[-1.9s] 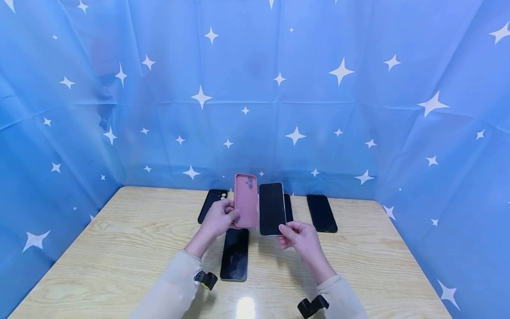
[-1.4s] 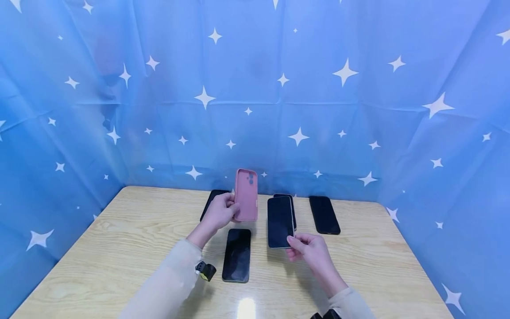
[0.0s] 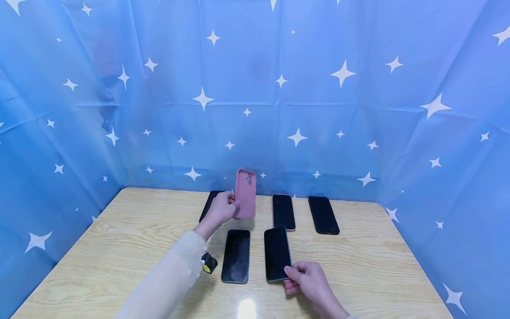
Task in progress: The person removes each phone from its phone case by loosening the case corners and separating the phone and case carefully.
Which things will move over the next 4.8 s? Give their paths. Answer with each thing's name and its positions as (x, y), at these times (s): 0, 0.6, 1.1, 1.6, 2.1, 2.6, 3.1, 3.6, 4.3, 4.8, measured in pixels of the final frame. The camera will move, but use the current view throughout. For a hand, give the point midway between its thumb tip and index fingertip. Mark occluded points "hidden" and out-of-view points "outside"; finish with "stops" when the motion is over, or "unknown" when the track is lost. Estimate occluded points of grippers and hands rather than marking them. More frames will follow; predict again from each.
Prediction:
pink phone case: (245, 194) (246, 194) (246, 195) (246, 195) (245, 196) (246, 202) (246, 208) stops
left hand: (245, 202) (245, 203) (245, 203) (245, 203) (245, 204) (245, 208) (244, 214) (244, 212) (260, 206) (276, 213)
right hand: (291, 274) (293, 281) (294, 284) (296, 284) (297, 273) (296, 260) (295, 258) (297, 259) (305, 240) (308, 237)

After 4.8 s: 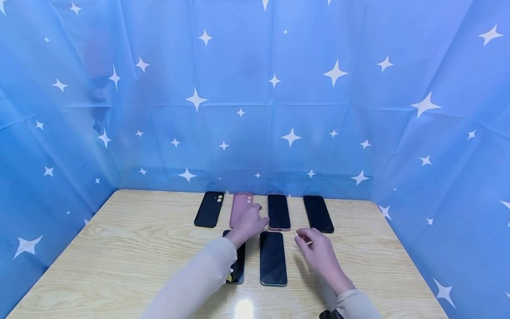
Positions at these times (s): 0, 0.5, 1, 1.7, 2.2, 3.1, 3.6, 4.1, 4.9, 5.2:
left hand: (271, 213) (278, 215) (285, 223) (286, 224) (286, 224) (279, 214) (272, 214) (265, 221) (267, 230) (269, 232)
right hand: (303, 236) (300, 238) (300, 240) (303, 240) (303, 239) (305, 232) (309, 226) (304, 210) (290, 199) (292, 201)

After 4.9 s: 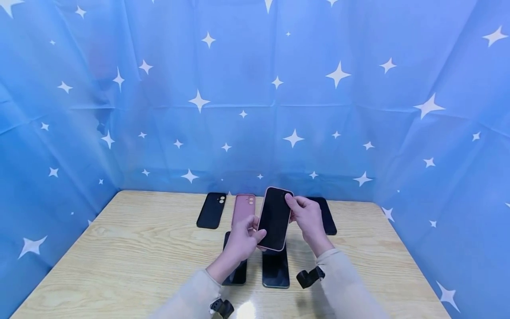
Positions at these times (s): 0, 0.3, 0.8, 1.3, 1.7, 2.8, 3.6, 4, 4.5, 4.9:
pink phone case: (274, 219) (274, 220) (276, 220) (277, 221) (277, 222) (267, 208) (262, 200) (264, 200) (265, 201) (269, 204)
black smartphone: (274, 219) (274, 220) (276, 219) (277, 221) (277, 222) (267, 208) (261, 199) (264, 199) (265, 200) (270, 203)
left hand: (269, 231) (271, 233) (273, 234) (273, 234) (273, 235) (267, 221) (263, 214) (264, 212) (264, 212) (268, 216)
right hand: (292, 200) (294, 203) (299, 202) (299, 199) (304, 201) (285, 204) (277, 214) (279, 210) (283, 208) (285, 212)

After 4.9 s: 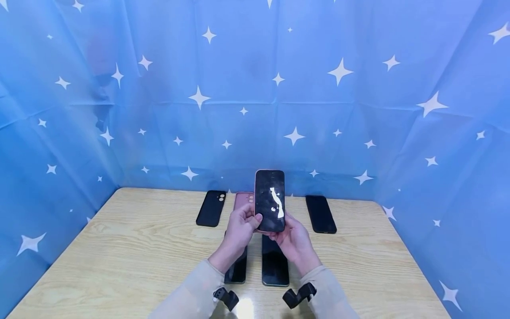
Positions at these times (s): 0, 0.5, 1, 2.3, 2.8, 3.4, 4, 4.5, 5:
pink phone case: (269, 202) (269, 204) (268, 203) (262, 206) (258, 203) (268, 210) (272, 204) (274, 197) (277, 194)
black smartphone: (270, 201) (271, 203) (271, 203) (266, 205) (271, 206) (283, 210) (293, 217) (305, 224) (311, 234)
left hand: (269, 214) (269, 217) (269, 216) (264, 217) (267, 218) (271, 221) (270, 216) (272, 208) (275, 202)
right hand: (285, 211) (283, 219) (284, 222) (278, 226) (282, 230) (297, 234) (312, 240) (322, 247) (329, 257)

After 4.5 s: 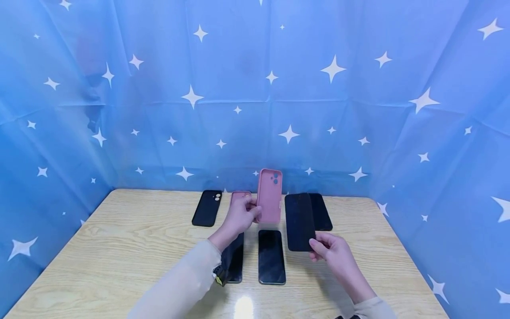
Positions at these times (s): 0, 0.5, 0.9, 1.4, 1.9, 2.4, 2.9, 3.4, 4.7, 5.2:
pink phone case: (269, 196) (272, 192) (272, 190) (273, 189) (274, 191) (274, 193) (272, 197) (273, 202) (274, 212) (273, 211)
black smartphone: (300, 222) (306, 232) (307, 245) (306, 253) (307, 257) stops
right hand: (317, 245) (324, 254) (325, 265) (326, 275) (328, 279) (329, 280) (331, 272) (328, 262) (330, 249) (332, 226)

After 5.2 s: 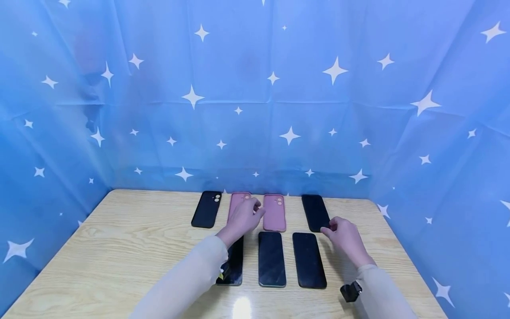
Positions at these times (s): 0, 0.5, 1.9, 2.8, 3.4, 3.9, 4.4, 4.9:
smartphone in black case: (316, 213) (316, 213) (308, 208) (277, 205) (267, 209) (267, 220) (270, 223) (270, 224)
left hand: (269, 207) (272, 213) (268, 216) (269, 213) (270, 217) (269, 228) (272, 232) (271, 233)
right hand: (332, 228) (331, 225) (321, 213) (293, 213) (281, 218) (283, 214) (286, 203) (289, 201)

